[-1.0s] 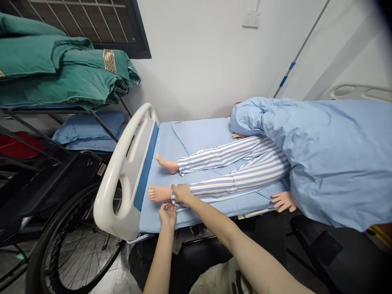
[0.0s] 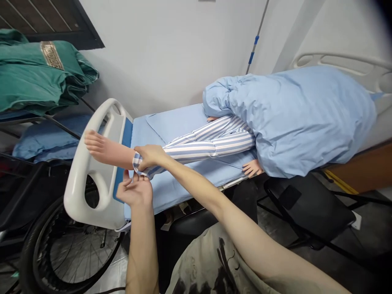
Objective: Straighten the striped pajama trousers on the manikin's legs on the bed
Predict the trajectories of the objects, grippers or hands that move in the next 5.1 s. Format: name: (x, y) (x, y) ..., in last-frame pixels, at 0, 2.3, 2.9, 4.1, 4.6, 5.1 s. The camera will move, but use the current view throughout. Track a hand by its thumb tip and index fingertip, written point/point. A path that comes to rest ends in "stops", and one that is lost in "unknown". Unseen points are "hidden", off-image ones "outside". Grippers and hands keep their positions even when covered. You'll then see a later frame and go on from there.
manikin leg in striped pajama trousers: (202, 149) (196, 151) (193, 131) (196, 158) (198, 164) (194, 154)
left hand: (133, 181)/(128, 171) (124, 175)/(133, 167) (109, 158)/(110, 136) (132, 185)/(141, 177) (141, 190)/(147, 184) (124, 182)/(134, 172)
right hand: (141, 169)/(138, 157) (141, 169)/(138, 156) (142, 127)/(137, 115) (148, 180)/(148, 169) (152, 188)/(153, 176) unknown

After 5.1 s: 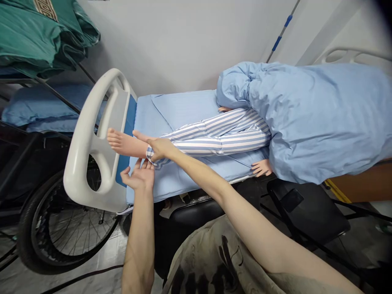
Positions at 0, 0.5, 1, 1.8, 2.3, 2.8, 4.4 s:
manikin leg in striped pajama trousers: (210, 146) (221, 131) (204, 119) (210, 153) (209, 156) stops
left hand: (130, 167)/(140, 157) (124, 147)/(135, 127) (132, 135)/(141, 98) (143, 172)/(149, 165) (160, 176)/(157, 174) (156, 173)/(154, 178) (163, 134)/(158, 133)

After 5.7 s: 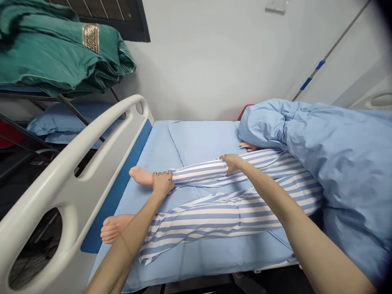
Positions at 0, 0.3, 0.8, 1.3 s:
manikin leg in striped pajama trousers: (219, 170) (226, 161) (237, 146) (240, 143)
left hand: (172, 182)/(170, 174) (174, 177)/(170, 171) (189, 175)/(182, 169) (189, 173)/(183, 167)
right hand: (228, 174)/(221, 160) (234, 165)/(224, 148) (250, 152)/(240, 134) (254, 152)/(244, 132)

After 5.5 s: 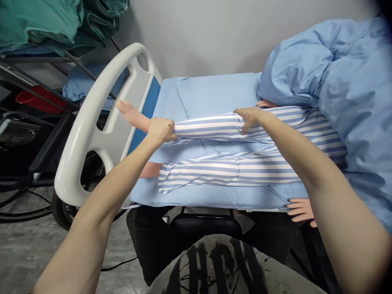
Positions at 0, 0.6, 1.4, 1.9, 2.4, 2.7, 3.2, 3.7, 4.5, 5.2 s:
manikin leg in striped pajama trousers: (228, 171) (228, 171) (228, 171) (228, 171) (228, 171) (228, 171) (228, 168) (228, 168) (226, 170) (243, 166)
manikin leg in striped pajama trousers: (232, 125) (238, 112) (253, 97) (225, 124) (225, 131) stops
left hand: (182, 137)/(173, 130) (181, 133)/(174, 126) (196, 133)/(190, 128) (174, 139)/(171, 136) (178, 143)/(178, 137) (182, 147)/(180, 135) (185, 176)/(185, 164) (182, 178)/(182, 168) (178, 177)/(182, 170) (181, 177)/(184, 163)
right hand: (241, 133)/(233, 115) (251, 120)/(244, 94) (265, 108)/(264, 74) (237, 134)/(231, 114) (236, 135)/(226, 116) (233, 139)/(231, 121) (240, 180)/(238, 159) (242, 182)/(234, 160) (239, 184)/(232, 162) (262, 184)/(251, 155)

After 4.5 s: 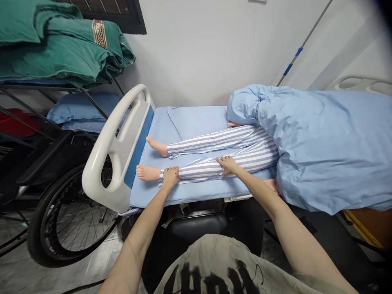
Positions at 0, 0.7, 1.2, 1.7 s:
manikin leg in striped pajama trousers: (213, 168) (224, 160) (227, 160) (228, 159)
left hand: (176, 177)/(179, 171) (180, 173)/(182, 162) (183, 175)/(185, 163) (182, 175)/(184, 166)
right hand: (223, 176)/(217, 161) (236, 167)/(227, 150) (239, 166)/(231, 148) (239, 167)/(231, 148)

